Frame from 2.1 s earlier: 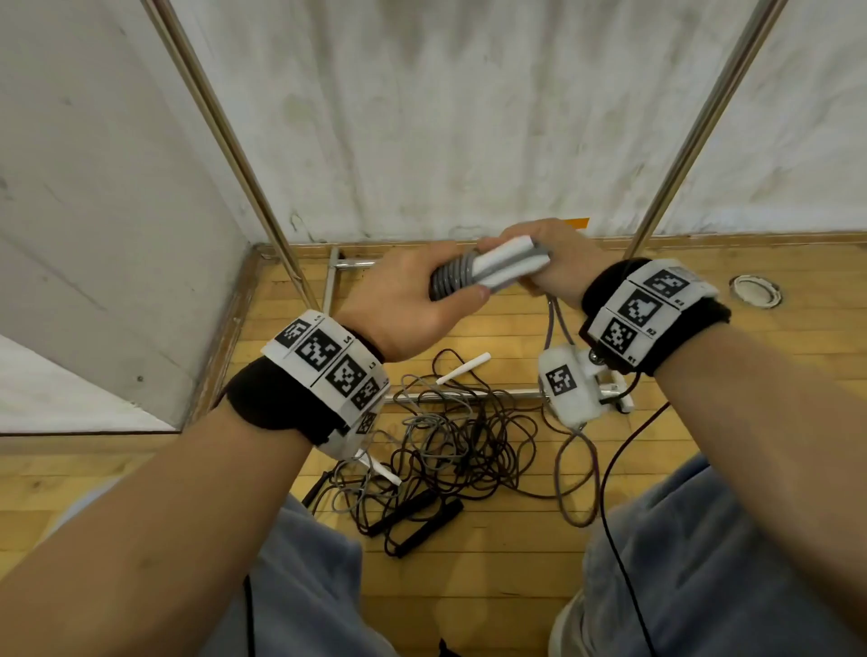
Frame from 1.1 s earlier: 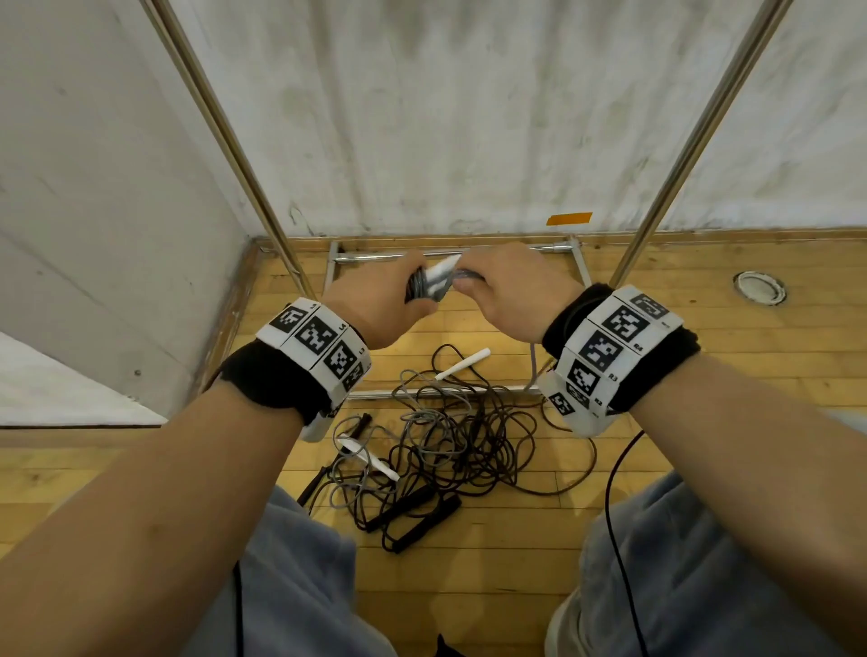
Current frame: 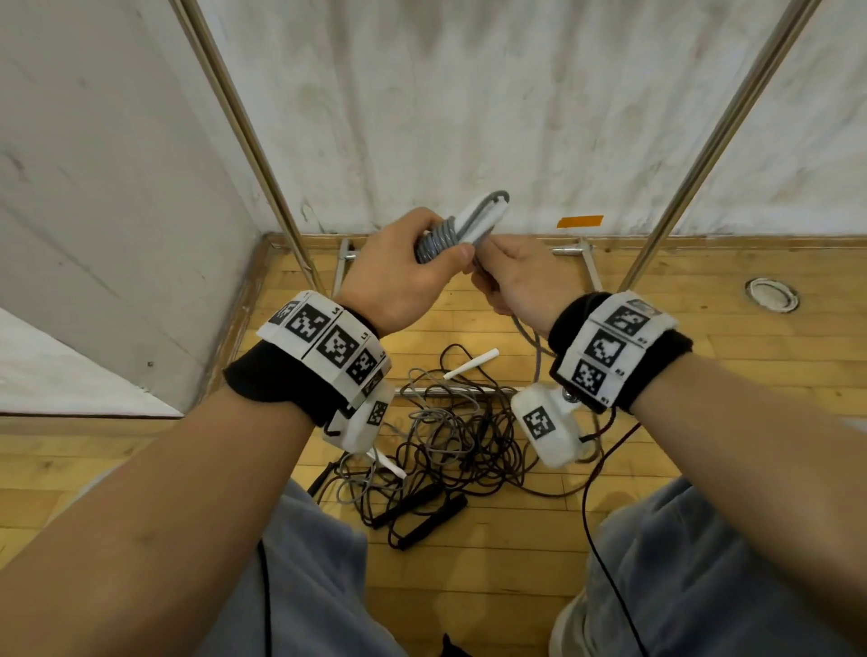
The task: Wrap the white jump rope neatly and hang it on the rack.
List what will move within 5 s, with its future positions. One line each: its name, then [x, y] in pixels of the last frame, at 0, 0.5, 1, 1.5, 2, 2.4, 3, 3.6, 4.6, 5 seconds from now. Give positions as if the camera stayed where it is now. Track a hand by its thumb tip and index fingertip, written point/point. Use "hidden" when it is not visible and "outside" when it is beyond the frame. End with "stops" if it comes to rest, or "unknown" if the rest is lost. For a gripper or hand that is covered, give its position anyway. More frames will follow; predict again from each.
gray jump rope with white handles: [450, 237] [439, 283] [468, 292] [476, 284] [438, 233] [444, 299] [478, 278] [456, 259] [449, 274] [449, 279]
left hand: [474, 245]/[451, 246] [441, 289]/[430, 277] [497, 310]/[464, 300] [498, 298]/[470, 294] [455, 240]/[443, 236] [457, 309]/[448, 297] [506, 300]/[497, 285] [472, 269]/[452, 250] [470, 248]/[475, 222] [486, 243]/[469, 229]
right hand: [475, 239]/[470, 272] [462, 291]/[470, 300] [464, 249]/[477, 273] [483, 242]/[482, 262] [467, 260]/[464, 295] [463, 291]/[483, 306] [487, 237]/[487, 253] [486, 273]/[472, 286] [503, 243]/[473, 235] [486, 243]/[466, 253]

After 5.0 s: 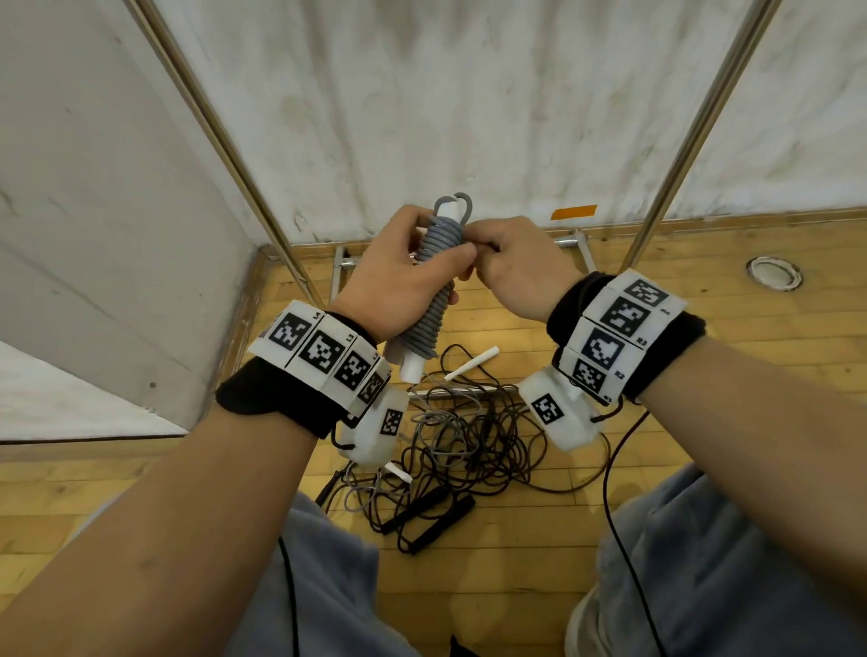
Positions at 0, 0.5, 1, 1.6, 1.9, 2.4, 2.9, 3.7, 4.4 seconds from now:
gray jump rope with white handles: [432, 284] [429, 274] [424, 279] [430, 289] [432, 294] stops
left hand: [467, 246]/[448, 233] [427, 214]/[427, 211] [424, 220]/[434, 221] [435, 228]/[450, 237] [434, 235]/[451, 246] [467, 276]/[475, 261] [462, 286]/[467, 271] [453, 262]/[460, 257] [435, 242]/[436, 251]
right hand: [468, 245]/[447, 257] [459, 237]/[454, 234] [454, 231]/[455, 234] [455, 247]/[455, 265] [457, 264]/[447, 269] [448, 256]/[467, 246] [451, 272]/[461, 263] [464, 245]/[470, 251] [448, 262]/[461, 265]

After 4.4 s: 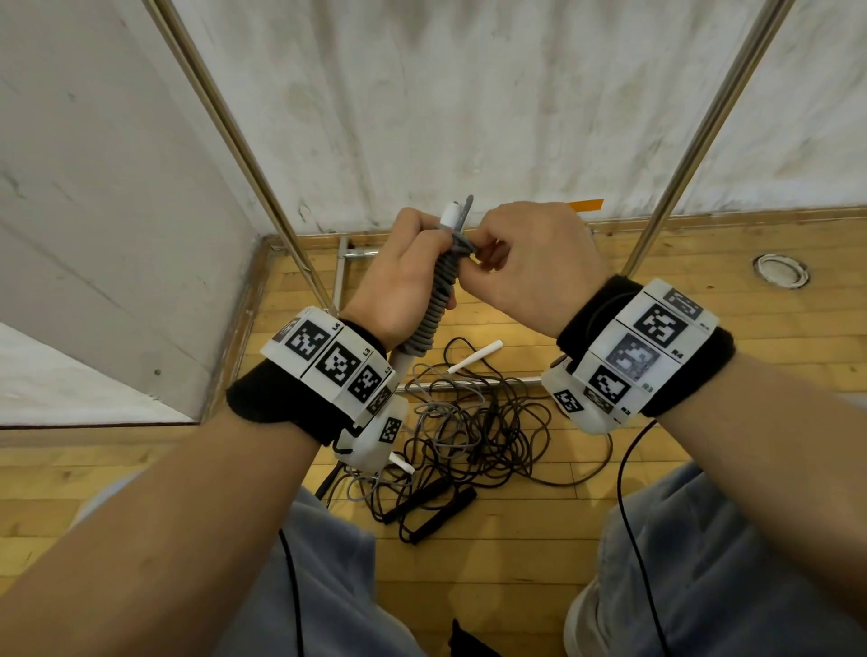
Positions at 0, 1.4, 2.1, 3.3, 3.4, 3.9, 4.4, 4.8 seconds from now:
gray jump rope with white handles: [438, 287] [436, 248] [461, 241] [456, 285] [445, 282] [441, 278] [430, 279] [433, 268]
left hand: [444, 232]/[445, 241] [440, 215]/[438, 220] [479, 227]/[462, 227] [470, 233]/[475, 247] [461, 227]/[458, 241] [487, 231]/[460, 229] [464, 222]/[449, 228] [473, 223]/[438, 212]
right hand: [457, 252]/[470, 255] [456, 231]/[453, 248] [495, 219]/[494, 230] [512, 218]/[499, 240] [503, 212]/[489, 233] [486, 205]/[472, 214] [488, 187]/[479, 197] [474, 195]/[472, 177]

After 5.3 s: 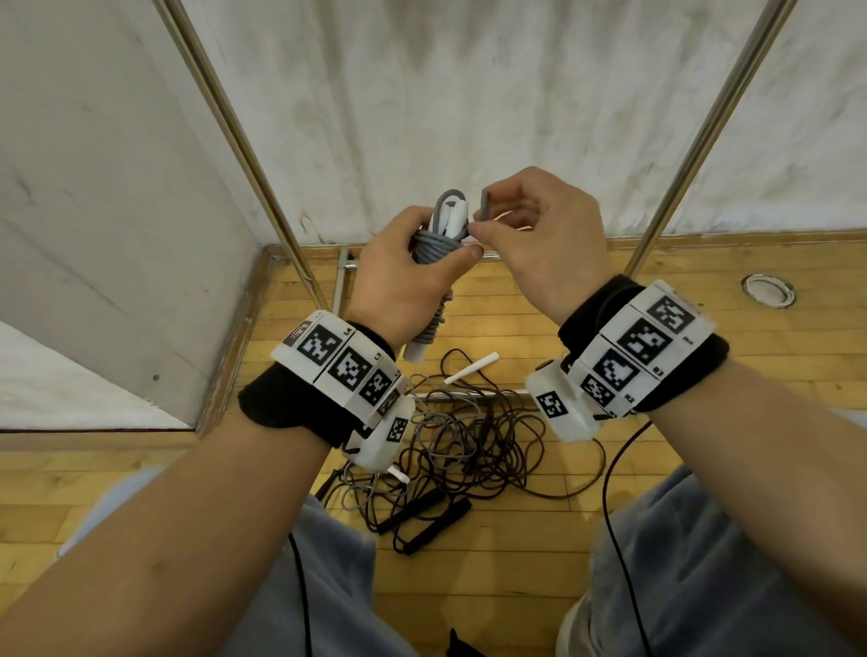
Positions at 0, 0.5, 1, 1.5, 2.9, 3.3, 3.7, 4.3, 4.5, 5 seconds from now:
gray jump rope with white handles: [433, 274] [437, 288] [440, 278] [440, 253] [467, 265] [460, 194] outside hidden hidden outside
left hand: [478, 240]/[459, 225] [468, 242]/[465, 243] [446, 217]/[444, 239] [466, 226]/[450, 238] [477, 214]/[483, 181] [439, 6]/[423, 59] outside unknown
right hand: [472, 219]/[481, 200] [473, 221]/[477, 209] [463, 222]/[469, 217] [471, 218]/[471, 219] [488, 177]/[474, 189] outside/[433, 22] outside unknown

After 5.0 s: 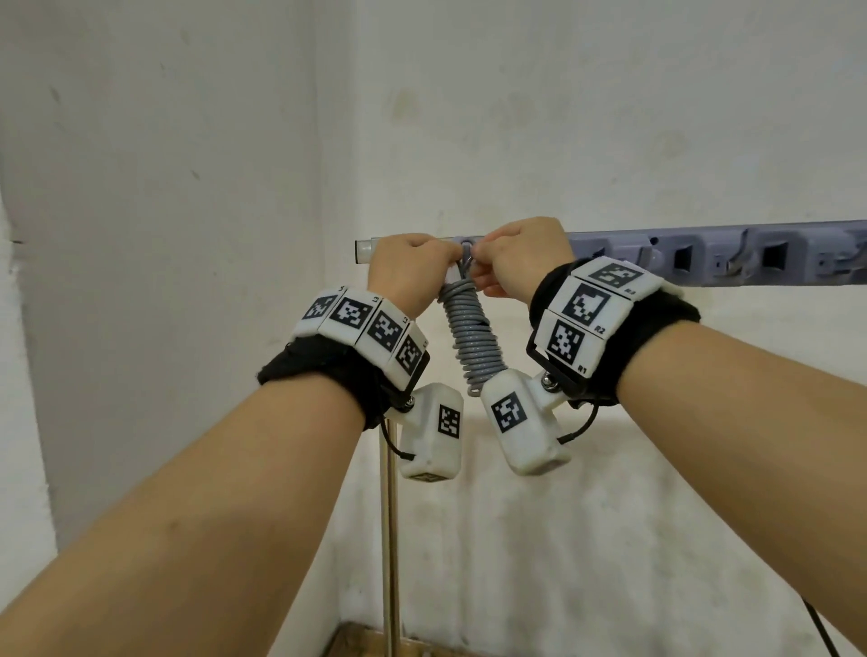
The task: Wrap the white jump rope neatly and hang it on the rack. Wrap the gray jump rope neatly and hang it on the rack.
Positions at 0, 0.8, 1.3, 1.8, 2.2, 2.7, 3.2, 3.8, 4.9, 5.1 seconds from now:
gray jump rope with white handles: [470, 332] [469, 351] [472, 386] hidden hidden hidden hidden hidden hidden hidden
left hand: [456, 252]/[458, 263] [452, 272]/[459, 282] [494, 558]/[488, 563] outside outside outside outside outside outside outside
right hand: [472, 248]/[472, 251] [471, 287]/[469, 287] [524, 573]/[517, 591] outside outside outside outside outside outside outside

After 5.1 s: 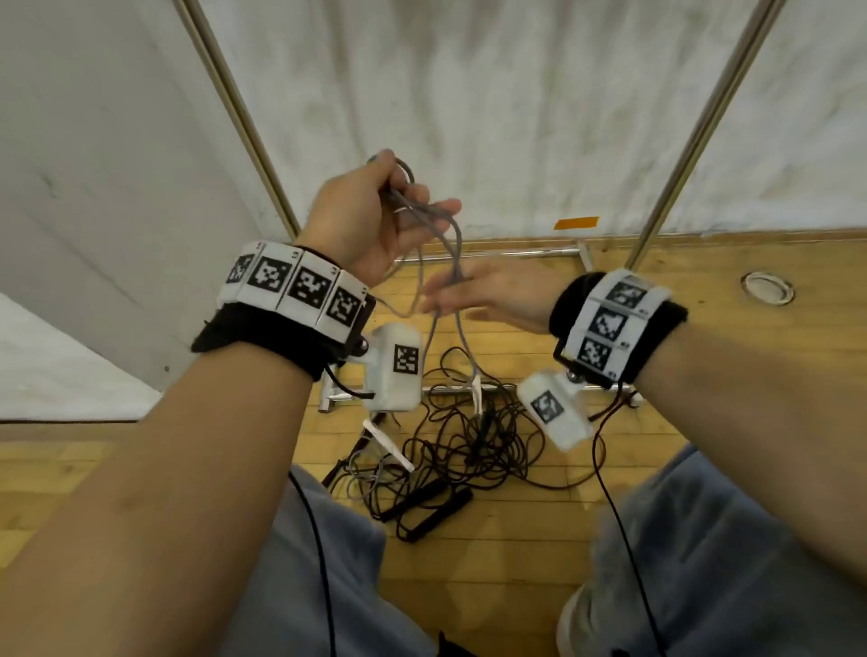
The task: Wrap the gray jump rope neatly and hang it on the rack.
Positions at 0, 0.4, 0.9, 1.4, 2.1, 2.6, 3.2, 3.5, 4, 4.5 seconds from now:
gray jump rope with white handles: [440, 271] [463, 271] [512, 230] [461, 247] [460, 241] [454, 267] [480, 257] [462, 254] [474, 246] [490, 261]
left hand: [383, 150]/[400, 178] [440, 204]/[453, 214] [486, 289]/[494, 307] [433, 171]/[447, 190] [464, 294]/[466, 304] [405, 168]/[423, 185] [434, 257]/[442, 272] [418, 193]/[432, 208] [453, 263]/[462, 273] [472, 261]/[482, 258]
right hand: [426, 306]/[423, 302] [466, 222]/[461, 255] [604, 98]/[571, 120] [423, 272]/[419, 288] [492, 191]/[484, 204] [440, 302]/[451, 318] [506, 203]/[503, 207] [450, 291]/[462, 310] [500, 218]/[507, 231] [488, 220]/[496, 248]

